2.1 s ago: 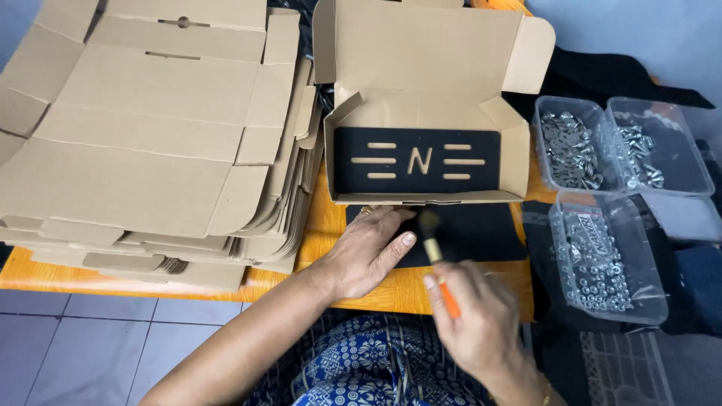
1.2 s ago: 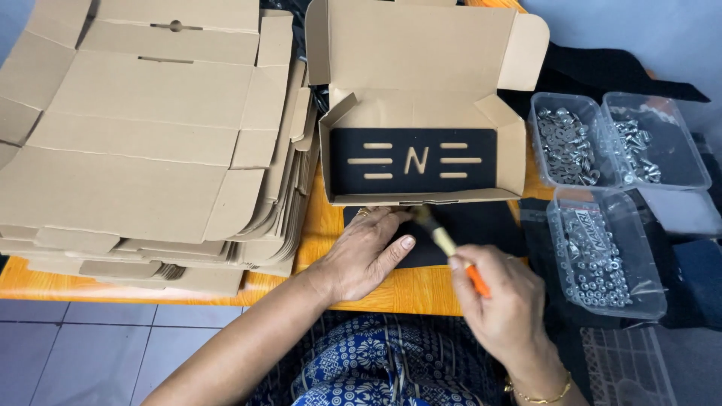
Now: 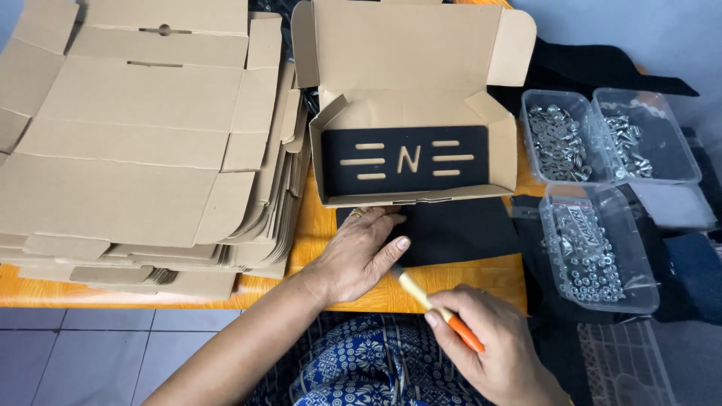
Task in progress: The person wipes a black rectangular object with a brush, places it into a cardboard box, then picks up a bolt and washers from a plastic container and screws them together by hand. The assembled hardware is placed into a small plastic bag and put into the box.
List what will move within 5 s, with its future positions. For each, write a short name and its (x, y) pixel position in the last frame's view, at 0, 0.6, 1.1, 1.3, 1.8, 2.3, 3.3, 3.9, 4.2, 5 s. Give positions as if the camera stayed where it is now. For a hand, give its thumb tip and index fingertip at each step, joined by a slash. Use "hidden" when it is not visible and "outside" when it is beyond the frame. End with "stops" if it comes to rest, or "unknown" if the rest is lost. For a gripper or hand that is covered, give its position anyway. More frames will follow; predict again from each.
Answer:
paintbrush with orange-tipped handle: (426, 301) (481, 271) (502, 263) (474, 267) (460, 253) (453, 255) (439, 256) (448, 251) (398, 278) (463, 257)
right hand: (430, 316)/(430, 305) (490, 286)/(493, 279) (507, 275)/(510, 273) (482, 281)/(485, 277) (469, 267)/(474, 264) (459, 268)/(463, 265) (445, 268)/(449, 261) (449, 266)/(454, 261) (399, 297)/(402, 289) (465, 272)/(469, 268)

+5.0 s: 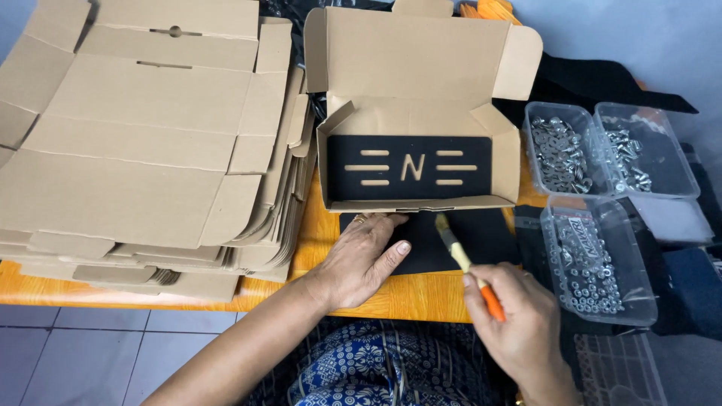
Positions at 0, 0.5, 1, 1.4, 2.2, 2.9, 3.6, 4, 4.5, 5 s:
paintbrush with orange-tipped handle: (466, 265) (495, 270) (499, 265) (485, 274) (443, 290) (453, 285) (535, 268) (625, 297) (481, 303) (524, 261)
black rectangular felt sheet: (429, 242) (431, 243) (430, 243) (429, 242) (432, 242) (430, 242) (426, 237) (438, 270) (426, 266) (423, 260)
left hand: (405, 246)/(406, 219) (407, 246)/(408, 221) (408, 248)/(407, 224) (409, 249)/(407, 228) (410, 252)/(408, 229) (408, 249)/(408, 228) (410, 265)/(410, 238) (410, 259)/(423, 241) (418, 275)/(424, 245) (414, 277)/(409, 229)
right hand: (468, 281)/(472, 276) (496, 281)/(500, 276) (500, 278)/(505, 270) (487, 296)/(492, 285) (448, 318)/(451, 304) (459, 297)/(460, 287) (533, 279)/(541, 277) (648, 336)/(621, 318) (482, 321)/(486, 311) (523, 274)/(531, 276)

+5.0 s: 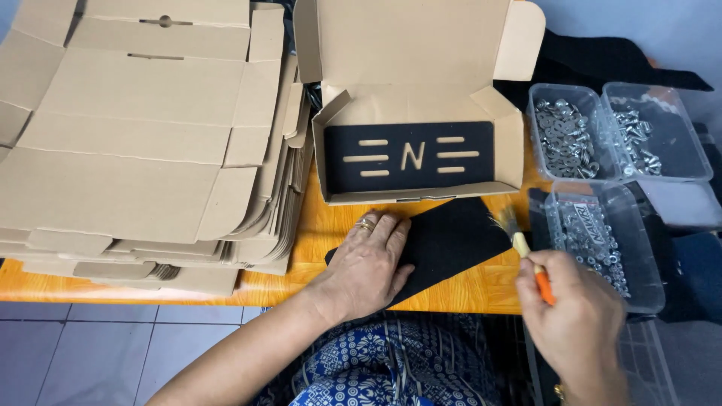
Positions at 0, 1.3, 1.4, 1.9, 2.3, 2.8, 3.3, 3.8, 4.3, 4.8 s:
paintbrush with orange-tipped handle: (523, 250) (626, 266) stops
black rectangular felt sheet: (422, 250) (424, 262) (426, 262) (427, 261) (436, 207) (421, 111) (420, 145) (422, 152) (423, 158) (420, 159)
left hand: (413, 268)/(407, 219) (413, 257)/(419, 254) (414, 257)/(432, 240) (391, 253)/(431, 241) (350, 198)/(358, 188) (318, 107)/(291, 61) (342, 130)/(341, 92) (351, 133)/(353, 112) (354, 141)/(355, 136) (355, 143)/(351, 134)
right hand: (525, 263)/(533, 265) (613, 293)/(628, 270) (629, 276)/(652, 255) (465, 263)/(470, 250) (507, 212)/(522, 199) (528, 109)/(544, 113) (483, 117)/(492, 108) (473, 121)/(478, 110) (479, 131)/(483, 122) (491, 133)/(489, 126)

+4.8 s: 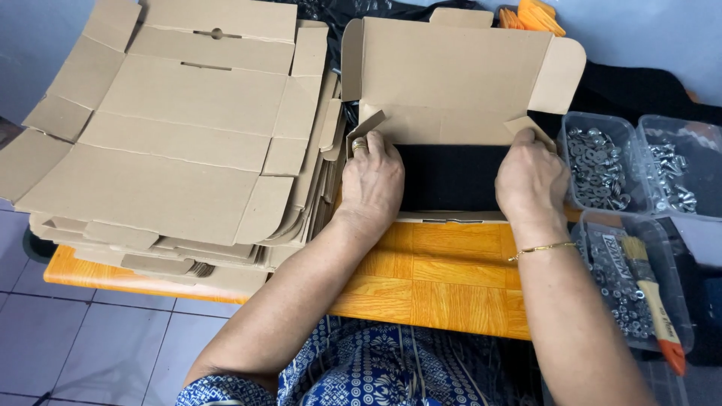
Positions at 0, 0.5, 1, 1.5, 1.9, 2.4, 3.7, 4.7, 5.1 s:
black rectangular felt sheet: (449, 178) (449, 178) (451, 184) (453, 215) stops
open cardboard box: (450, 135) (450, 135) (450, 144) (462, 176) stops
left hand: (387, 159)/(384, 150) (388, 165)/(378, 147) (392, 172)/(396, 160) (392, 195)/(400, 189) (388, 200)/(392, 196) (417, 211)/(409, 206) (451, 212)/(413, 204) (416, 209)/(406, 208) (362, 169)/(368, 168)
right hand: (523, 159)/(520, 151) (524, 152)/(526, 140) (492, 207)/(505, 183) (486, 233)/(492, 210) (490, 220)/(486, 205) (476, 226)/(471, 213) (483, 211)/(495, 209) (484, 218)/(493, 212) (550, 186)/(548, 185)

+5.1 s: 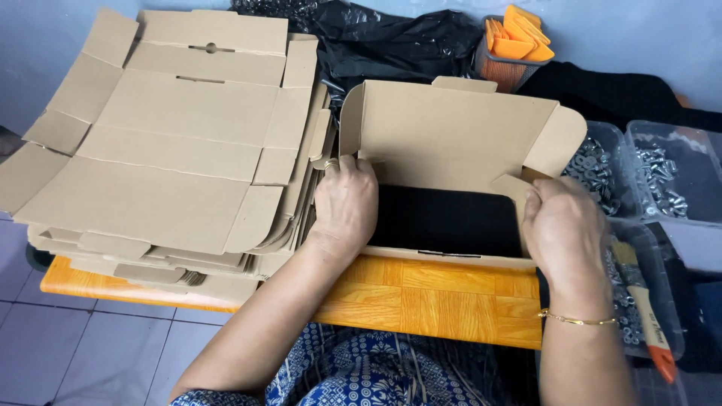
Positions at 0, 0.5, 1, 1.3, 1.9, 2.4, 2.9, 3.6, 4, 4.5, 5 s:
left hand: (352, 176)/(358, 176) (384, 179)/(387, 179) (385, 182)/(382, 174) (422, 189)/(421, 166) (528, 231)/(526, 215) (571, 226)/(572, 207) (592, 229)/(595, 213) (570, 224)/(571, 208) (573, 203)/(574, 206) (566, 179)/(568, 181) (555, 184)/(553, 182)
right hand: (535, 192)/(534, 190) (519, 204)/(517, 184) (498, 218)/(513, 189) (488, 226)/(504, 190) (697, 193)/(684, 193) (662, 185)/(658, 188) (666, 190)/(671, 192) (670, 184)/(678, 188) (629, 173)/(626, 166) (566, 185)/(562, 174) (579, 197)/(575, 191)

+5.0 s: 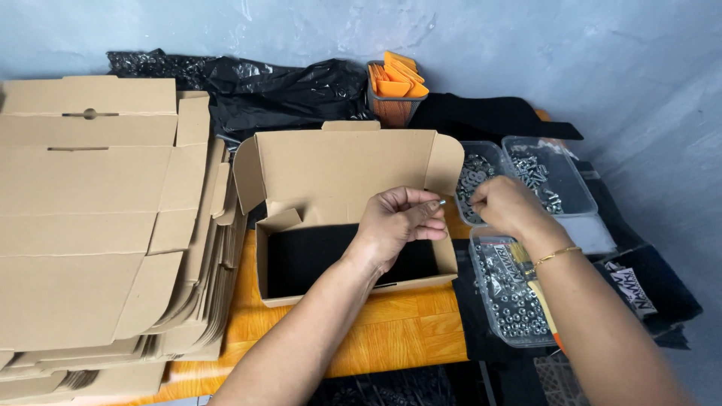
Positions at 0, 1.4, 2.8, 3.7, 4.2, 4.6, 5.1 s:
small silver bolt: (440, 203) (439, 197) (446, 199) (457, 210) (461, 216) (459, 212) (461, 227)
small metal washer: hidden hidden (453, 206) (455, 209) (458, 215) (452, 212) (458, 226)
left hand: (439, 204)/(439, 201) (434, 202)/(437, 196) (445, 203)/(443, 195) (452, 216)/(456, 209) (456, 218)/(460, 213) (456, 217)/(458, 211) (458, 224)/(466, 212)
right hand: (474, 208)/(471, 203) (497, 193)/(498, 191) (464, 210)/(458, 201) (461, 213)/(458, 208) (462, 221)/(464, 214) (452, 220)/(453, 217) (451, 233)/(459, 220)

